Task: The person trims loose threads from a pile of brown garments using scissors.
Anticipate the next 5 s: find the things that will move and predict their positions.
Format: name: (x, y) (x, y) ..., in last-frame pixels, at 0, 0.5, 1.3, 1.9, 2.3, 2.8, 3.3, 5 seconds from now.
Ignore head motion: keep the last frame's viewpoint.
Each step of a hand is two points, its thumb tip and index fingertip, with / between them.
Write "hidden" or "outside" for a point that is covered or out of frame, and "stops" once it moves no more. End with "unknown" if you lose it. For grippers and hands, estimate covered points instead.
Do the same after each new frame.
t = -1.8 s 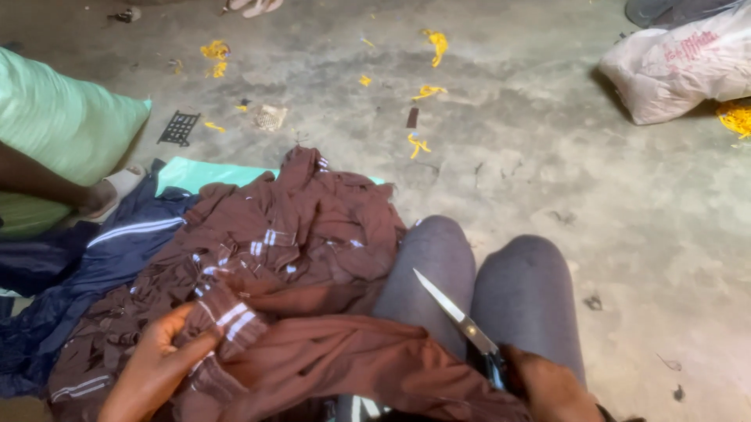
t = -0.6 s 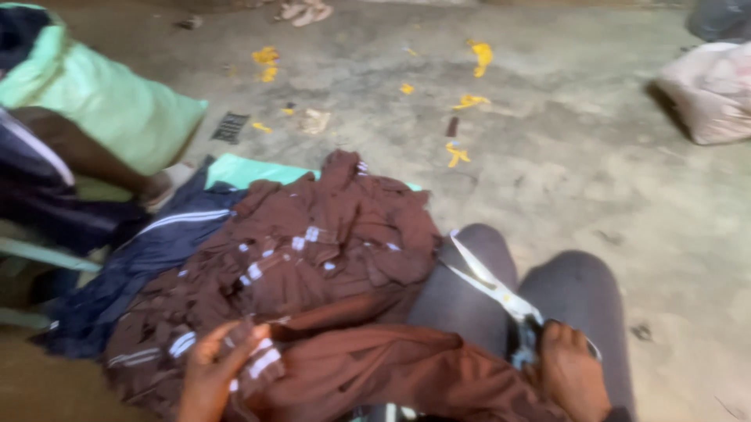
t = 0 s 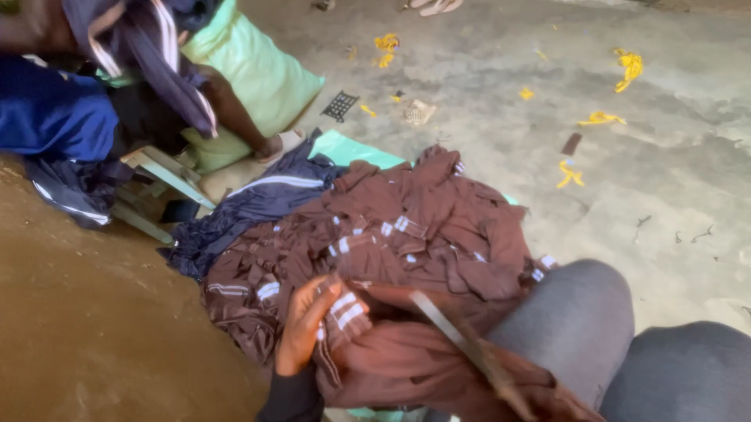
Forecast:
large tailor's scissors: hidden hidden (725, 395) outside outside outside outside hidden
brown garment with white-striped cuffs: (428, 369) (424, 364) (535, 349) (563, 353) (578, 352) (580, 332) (596, 367) (719, 350)
left hand: (335, 290)/(348, 292) (353, 307)/(361, 308) (542, 175)/(561, 181) outside (680, 384)/(692, 410) outside/(716, 412) (646, 292)/(643, 283) (560, 285)/(575, 259)

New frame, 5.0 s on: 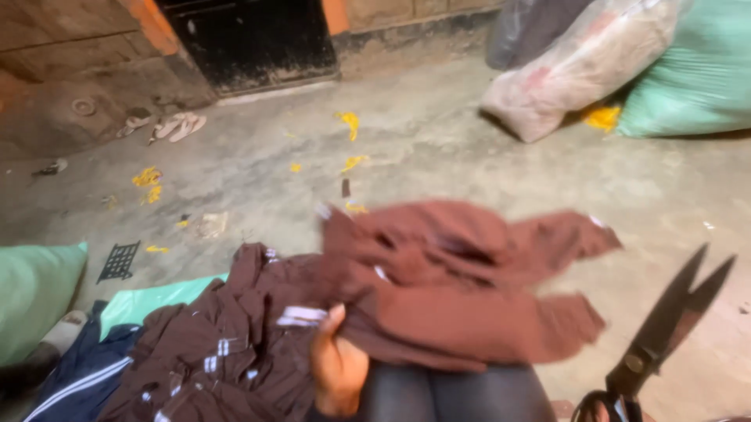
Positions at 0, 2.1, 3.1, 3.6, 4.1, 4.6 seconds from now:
large tailor's scissors: hidden (407, 381) (410, 383) (398, 370) (386, 253) (392, 255)
brown garment with white-striped cuffs: (452, 281) (429, 313) (432, 313) (435, 302) stops
left hand: (333, 315)/(337, 284) (340, 346)/(343, 346) (340, 345)/(341, 345) (340, 346)/(342, 343) (363, 300)/(356, 307) (353, 336)/(348, 327)

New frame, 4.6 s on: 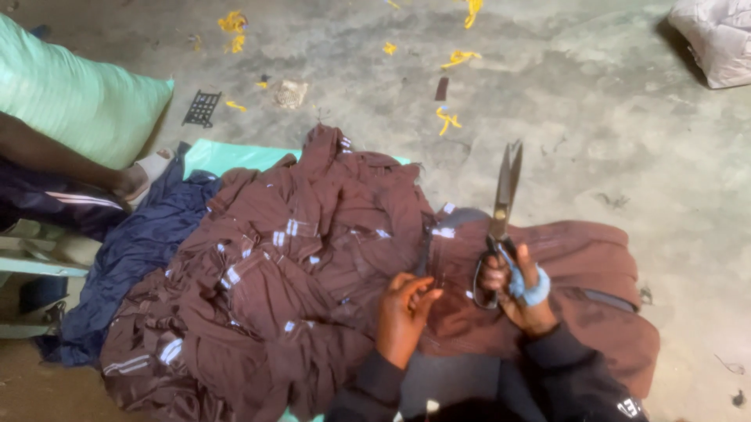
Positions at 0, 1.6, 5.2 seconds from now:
large tailor's scissors: (500, 218) (475, 340) (477, 342)
brown garment with white-striped cuffs: (554, 291) (556, 306) (545, 300)
left hand: (436, 292)/(432, 281) (426, 285)/(427, 283) (416, 275)/(416, 273)
right hand: (525, 247)/(494, 265) (540, 381)/(505, 398) (527, 368)/(499, 388)

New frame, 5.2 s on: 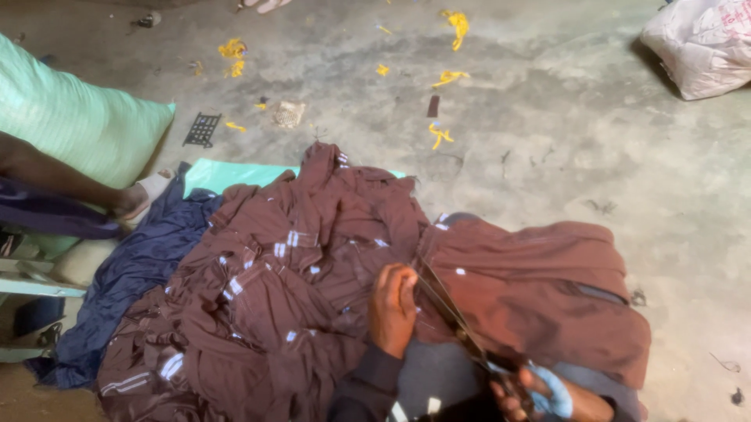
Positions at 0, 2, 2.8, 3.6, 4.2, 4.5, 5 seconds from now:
large tailor's scissors: (472, 343) (469, 344) (480, 291) (469, 337) (483, 288) (497, 266) (498, 273)
brown garment with white-striped cuffs: (534, 295) (536, 300) (536, 293) (541, 297) (539, 293) (544, 292) (555, 301)
left hand: (410, 276)/(410, 275) (405, 280)/(406, 279) (398, 268)/(412, 272) (403, 275)/(403, 276) (387, 280)/(385, 268) (425, 357)/(419, 346) (451, 283)/(429, 262)
right hand: (521, 368)/(495, 390) (531, 367)/(507, 394) (536, 332)/(506, 352) (535, 364)/(506, 396) (534, 323)/(513, 346) (530, 308)/(506, 326) (517, 309)/(504, 327)

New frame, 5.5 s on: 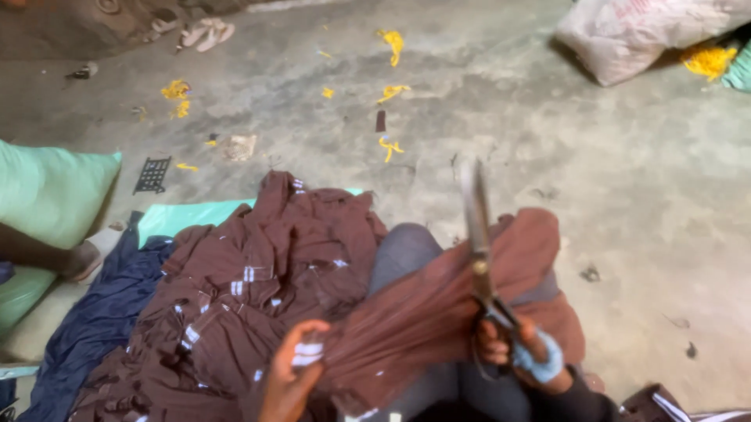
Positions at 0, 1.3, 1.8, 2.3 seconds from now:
large tailor's scissors: (481, 271) (532, 259) (497, 300) (464, 339)
brown garment with white-striped cuffs: (446, 311) (455, 330) (473, 330) (475, 324)
left hand: (321, 366)/(324, 331) (426, 300)/(428, 299) (427, 283)/(428, 281) (431, 289)/(434, 287)
right hand: (524, 330)/(488, 337) (549, 307)/(530, 319) unknown

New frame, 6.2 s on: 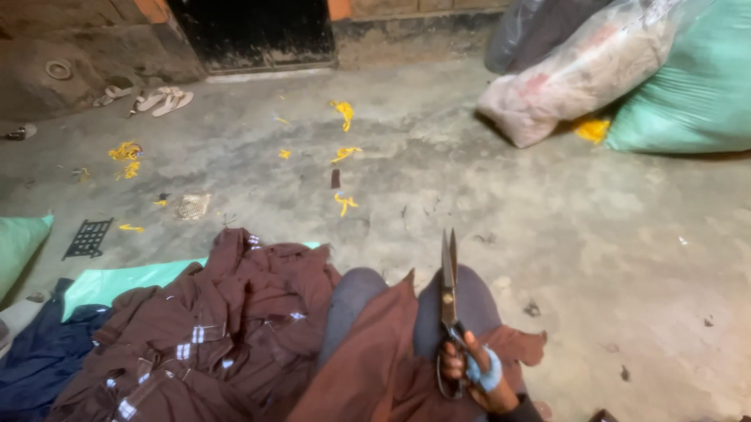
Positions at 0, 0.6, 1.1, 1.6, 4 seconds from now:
large tailor's scissors: (448, 300) (438, 319) (426, 327) (419, 324) (401, 394)
brown garment with white-striped cuffs: (393, 363) (384, 377) (395, 398) (395, 403) (412, 404)
left hand: (109, 43)/(141, 54) (366, 314)/(371, 297) (380, 359)/(377, 348) (382, 354)/(379, 333) (350, 348)/(353, 350)
right hand: (468, 335)/(451, 354) (461, 363)/(444, 380) (450, 371)/(435, 388) (440, 367)/(428, 385) outside

